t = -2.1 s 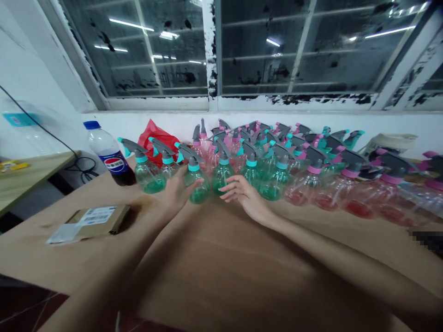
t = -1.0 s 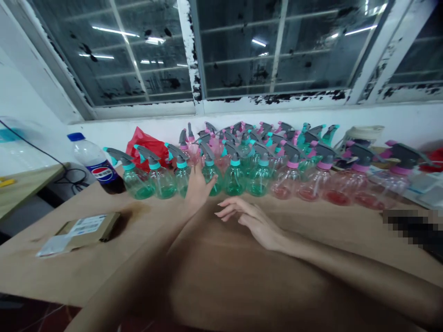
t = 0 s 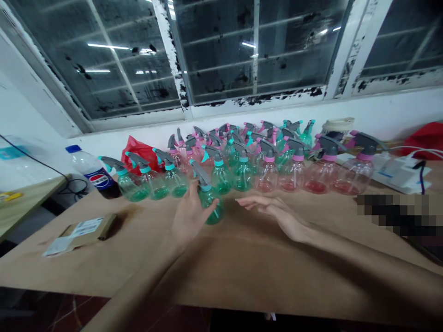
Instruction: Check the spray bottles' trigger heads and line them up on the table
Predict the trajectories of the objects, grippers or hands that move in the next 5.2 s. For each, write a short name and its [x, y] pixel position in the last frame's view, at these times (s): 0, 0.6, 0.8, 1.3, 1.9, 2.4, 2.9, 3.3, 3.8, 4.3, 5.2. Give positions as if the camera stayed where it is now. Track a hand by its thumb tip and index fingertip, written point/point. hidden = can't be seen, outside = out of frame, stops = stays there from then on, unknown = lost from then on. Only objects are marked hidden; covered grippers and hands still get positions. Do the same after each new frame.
green spray bottle with grey and teal trigger: [209, 198] [271, 218] [272, 214] [269, 210] stops
left hand: [215, 199]/[203, 182] [234, 198]/[228, 192] [228, 185]/[213, 171] [223, 181]/[208, 167] [243, 207]/[243, 196] [242, 208]/[239, 200] [243, 211]/[240, 199] stops
right hand: [258, 207]/[242, 205] [255, 204]/[251, 180] [259, 203]/[253, 178] [260, 201]/[248, 180] [255, 191]/[252, 189] [256, 189]/[252, 187] [256, 192]/[250, 182] [256, 190]/[251, 187] [258, 188]/[257, 192] [258, 191]/[252, 186] [258, 190]/[257, 191]

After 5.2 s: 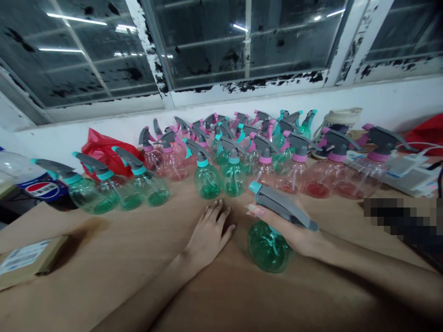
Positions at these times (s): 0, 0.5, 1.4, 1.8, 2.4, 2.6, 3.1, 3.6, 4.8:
green spray bottle with grey and teal trigger: [269, 235] [269, 234] [271, 234] [272, 234] [272, 234] [273, 235] [271, 234] [267, 235] [174, 194]
left hand: [233, 226]/[231, 210] [233, 226]/[230, 210] [232, 226]/[231, 209] [232, 226]/[231, 209] [233, 226]/[231, 210] [232, 226]/[231, 209] [232, 226]/[231, 209] [241, 238]/[244, 222] [173, 192]/[170, 185]
right hand: [253, 210]/[252, 210] [252, 213]/[246, 207] [254, 213]/[255, 215] [255, 212]/[246, 205] [255, 215]/[244, 205] [255, 215]/[248, 211] [253, 215]/[245, 203] [250, 215]/[247, 197] [212, 183]/[215, 176]

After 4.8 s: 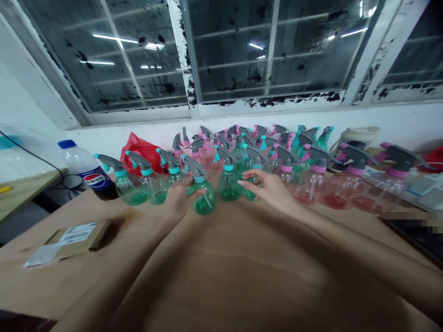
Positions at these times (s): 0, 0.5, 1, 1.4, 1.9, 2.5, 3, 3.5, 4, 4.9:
green spray bottle with grey and teal trigger: [202, 191] [205, 183] stops
green spray bottle with grey and teal trigger: [229, 179] [229, 179] [230, 188] [256, 217] [298, 245] [324, 240] [316, 232] stops
left hand: [203, 189]/[200, 183] [207, 178]/[205, 171] unknown
right hand: [240, 183]/[241, 178] [224, 177]/[235, 167] [223, 186]/[237, 175] [249, 222]/[264, 201] [299, 244]/[290, 209] [310, 212]/[301, 204] [302, 207]/[304, 209] [300, 207]/[293, 197] [300, 210]/[291, 197] [299, 208]/[290, 200]

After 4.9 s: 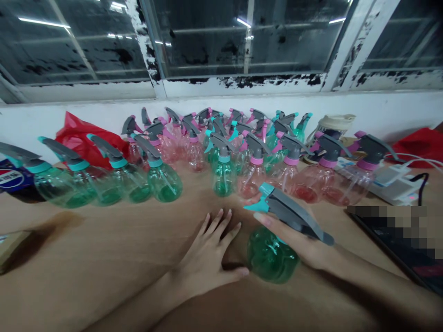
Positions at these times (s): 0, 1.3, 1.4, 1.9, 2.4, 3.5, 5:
right hand: [257, 218]/[248, 206] [257, 219]/[250, 205] [257, 219]/[250, 205] [258, 219]/[249, 201] [258, 216]/[253, 212] [259, 219]/[253, 206] [261, 221]/[258, 199]

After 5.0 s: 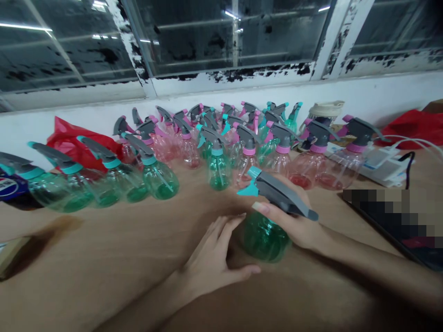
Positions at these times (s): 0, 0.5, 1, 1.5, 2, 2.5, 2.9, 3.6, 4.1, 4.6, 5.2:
green spray bottle with grey and teal trigger: [267, 224] [228, 243] [199, 254] [190, 200] [189, 179] [189, 174] stops
green spray bottle with grey and teal trigger: [218, 166] [218, 166] [218, 166] [218, 166] [218, 166] [218, 166] [218, 166] [218, 175] [238, 228] [276, 248] [273, 229]
left hand: [257, 270]/[246, 216] [241, 279]/[220, 222] [207, 288]/[192, 234] [190, 253]/[177, 215] [191, 252]/[187, 227] [191, 251]/[187, 226] [189, 250]/[187, 227] [190, 244]/[188, 224] [237, 265]/[222, 213] [277, 284]/[263, 225] [245, 265]/[239, 209]
right hand: [251, 208]/[249, 187] [199, 236]/[205, 209] [185, 281]/[191, 240] [181, 201]/[197, 179] [182, 176]/[194, 161] [183, 171]/[191, 158] [210, 167]/[216, 165] [209, 176]/[225, 166] [225, 244]/[250, 215] [261, 240]/[253, 197] [260, 203]/[249, 194]

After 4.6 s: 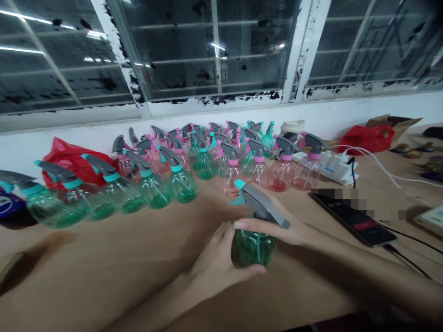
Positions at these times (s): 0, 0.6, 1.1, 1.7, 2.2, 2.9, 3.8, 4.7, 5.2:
green spray bottle with grey and teal trigger: [254, 235] [244, 208] [235, 194] stops
left hand: [258, 268]/[246, 221] [234, 260]/[227, 211] [232, 257]/[225, 213] [232, 257]/[224, 214] unknown
right hand: [238, 224]/[232, 195] [239, 201]/[231, 194] [232, 192]/[235, 198] [231, 199]/[226, 190] [231, 199]/[227, 192] stops

